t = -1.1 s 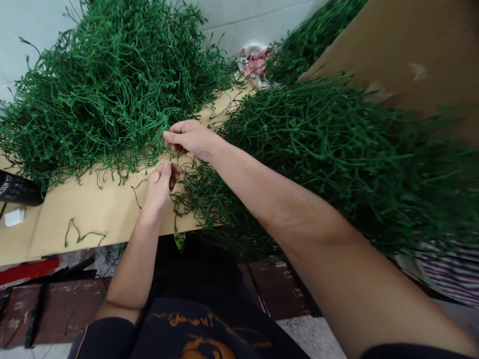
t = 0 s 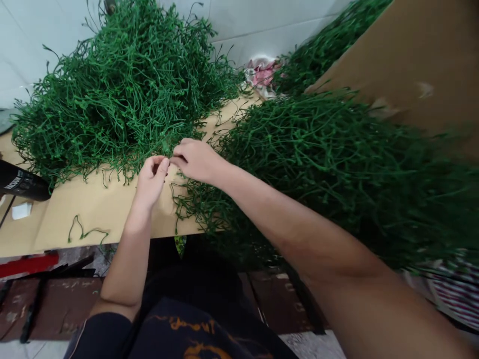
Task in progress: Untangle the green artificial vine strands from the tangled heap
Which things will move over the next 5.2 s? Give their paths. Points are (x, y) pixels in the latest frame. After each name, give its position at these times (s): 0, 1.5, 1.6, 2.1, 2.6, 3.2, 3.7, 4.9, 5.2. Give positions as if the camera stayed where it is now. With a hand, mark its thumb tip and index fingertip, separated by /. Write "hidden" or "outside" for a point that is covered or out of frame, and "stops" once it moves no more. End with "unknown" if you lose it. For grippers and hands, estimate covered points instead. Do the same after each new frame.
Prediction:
small bunch of green vine strands: (168, 152) (147, 161) (155, 164) (161, 168) (161, 170) (161, 172) (163, 157) (152, 159) (158, 164)
green vine strand: hidden hidden hidden hidden hidden hidden (169, 163) (138, 236) (244, 152)
left hand: (168, 159)/(167, 163) (151, 158)/(152, 165) (152, 157)/(154, 165) (162, 158)/(162, 166) unknown
right hand: (171, 159)/(176, 164) (162, 208)/(156, 210) (169, 204)/(163, 205) (173, 167)/(181, 163) (164, 200)/(163, 205) (175, 164)/(180, 160) (173, 164)/(176, 170) (152, 227)/(151, 232) (224, 150)/(238, 155)

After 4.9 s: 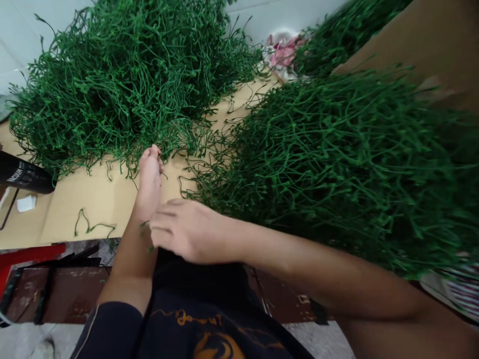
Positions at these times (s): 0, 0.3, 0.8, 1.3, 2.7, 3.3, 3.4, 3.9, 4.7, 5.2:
small bunch of green vine strands: (159, 150) (166, 155) (172, 161) (175, 151) (179, 161) (178, 151) (180, 151) (182, 156) (183, 149) (177, 153)
green vine strand: (147, 233) (268, 141) hidden hidden hidden hidden hidden hidden hidden hidden
left hand: (156, 146)/(159, 155) (162, 152)/(165, 155) (177, 159)/(178, 157) (179, 153)/(173, 162) (179, 154)/(182, 163) (184, 145)/(186, 162) (185, 145)/(186, 162) (187, 154)/(183, 164) (182, 146)/(184, 164) (187, 154)/(184, 155)
right hand: (163, 224)/(161, 229) (244, 139)/(260, 144) (188, 159)/(187, 152) (178, 150)/(182, 153) (186, 196)/(182, 206) (269, 101)/(263, 126) (275, 99)/(272, 122) (186, 158)/(187, 169) (267, 119)/(277, 116) (189, 141)/(194, 145)

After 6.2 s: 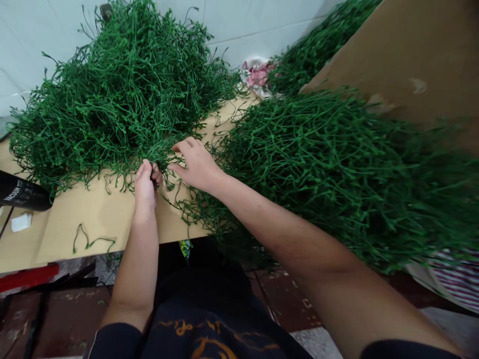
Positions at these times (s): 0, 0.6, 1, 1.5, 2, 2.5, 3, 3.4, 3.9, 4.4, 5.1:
small bunch of green vine strands: (156, 163) (161, 165) (169, 169) (161, 176) (171, 174) (158, 177) (159, 172) (165, 171) (163, 170) (143, 172) (157, 179)
green vine strand: hidden hidden hidden hidden (176, 169) (170, 187) hidden hidden hidden hidden hidden
green vine strand: hidden hidden hidden hidden hidden hidden hidden hidden (163, 173) (149, 201) hidden
left hand: (147, 153)/(154, 170) (150, 153)/(157, 168) (162, 157)/(167, 168) (156, 156)/(163, 164) (171, 162)/(170, 164) (156, 158)/(152, 166) (152, 155)/(157, 162) (161, 160)/(165, 158) (162, 160)/(161, 161) (139, 160)/(143, 162) (151, 155)/(155, 165)
right hand: (171, 165)/(172, 155) (168, 156)/(174, 166) (180, 139)/(185, 154) (169, 178)/(169, 184) (179, 172)/(179, 180) (178, 193)/(178, 201) (284, 122)/(283, 128) (168, 176)/(170, 168) (162, 175)/(164, 172) (157, 218)/(158, 226) (179, 174)/(181, 161)

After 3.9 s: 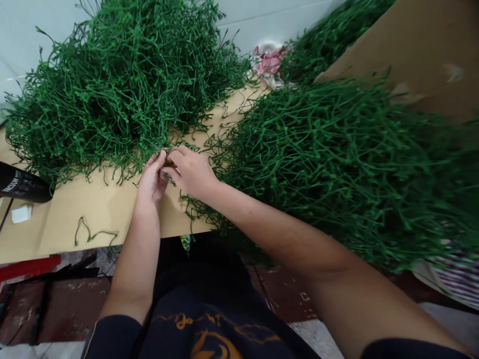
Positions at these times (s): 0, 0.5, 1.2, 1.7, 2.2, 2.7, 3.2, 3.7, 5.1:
small bunch of green vine strands: (166, 163) (145, 164) (160, 172) (160, 167) (158, 178) (150, 172) (155, 171) hidden hidden
green vine strand: (166, 166) (153, 195) hidden hidden hidden hidden hidden hidden hidden
green vine strand: hidden hidden hidden hidden (192, 142) (189, 150) (190, 144) (183, 135) hidden
left hand: (165, 151)/(164, 153) (141, 152)/(145, 154) (154, 146)/(158, 156) (165, 152)/(161, 157) (150, 146)/(159, 153) (128, 148)/(146, 146) (150, 153)/(155, 176) unknown
right hand: (166, 168)/(168, 165) (160, 212)/(161, 220) (184, 167)/(186, 153) (166, 162)/(163, 164) (191, 126)/(195, 132) (187, 131)/(196, 129) (194, 131)/(199, 122) (192, 131)/(186, 115) (186, 153)/(197, 162)

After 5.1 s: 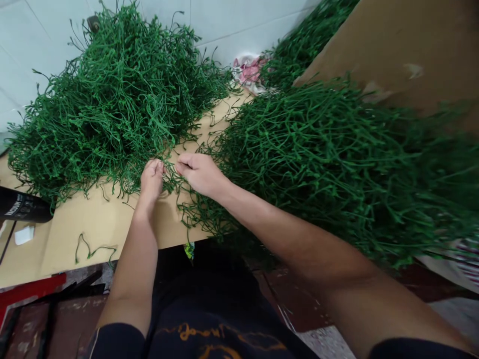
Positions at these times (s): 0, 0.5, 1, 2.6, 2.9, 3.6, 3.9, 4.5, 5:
tangled clump of green vine strands: (166, 174) (160, 175) (166, 175) (164, 183) (150, 181) (161, 176) (162, 181) (155, 176) (159, 167)
green vine strand: hidden hidden hidden (166, 175) (140, 230) hidden hidden hidden hidden
left hand: (158, 162)/(161, 172) (151, 163)/(158, 168) (160, 163)/(163, 174) (163, 162)/(166, 172) (132, 159)/(140, 169) (151, 153)/(163, 161) (157, 155)/(163, 165) (130, 154)/(138, 164) (142, 137)/(152, 149)
right hand: (176, 166)/(186, 174) (289, 111)/(289, 118) (167, 162)/(169, 168) (169, 179)/(166, 182) (155, 220)/(152, 226) (157, 181)/(167, 170) (163, 161)/(164, 168) (179, 170)/(191, 179) (159, 174)/(168, 165)

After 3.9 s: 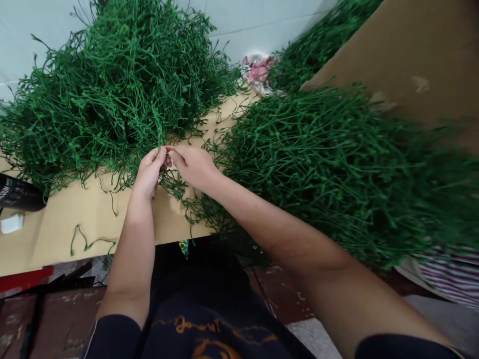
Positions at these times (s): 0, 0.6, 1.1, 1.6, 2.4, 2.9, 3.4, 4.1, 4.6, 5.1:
tangled clump of green vine strands: (168, 174) (160, 168) (166, 159) (155, 164) (159, 166) (156, 166) (164, 164) (154, 166) (162, 164) (149, 165)
green vine strand: hidden hidden hidden hidden hidden hidden hidden hidden (166, 170) (152, 237)
left hand: (165, 146)/(170, 157) (135, 142)/(143, 155) (151, 125)/(160, 139) (132, 141)/(141, 148) (136, 131)/(148, 145) (122, 136)/(134, 147) (136, 137)/(147, 145) (121, 135)/(132, 149) (134, 138)/(143, 148) (118, 142)/(128, 149)
right hand: (171, 153)/(170, 160) (198, 160)/(205, 172) (166, 166)/(175, 158) (164, 195)/(160, 199) (168, 172)/(169, 178) (212, 187)/(216, 198) (171, 175)/(181, 171) (219, 178)/(224, 188) (165, 174)/(173, 174) (164, 221)/(163, 225)

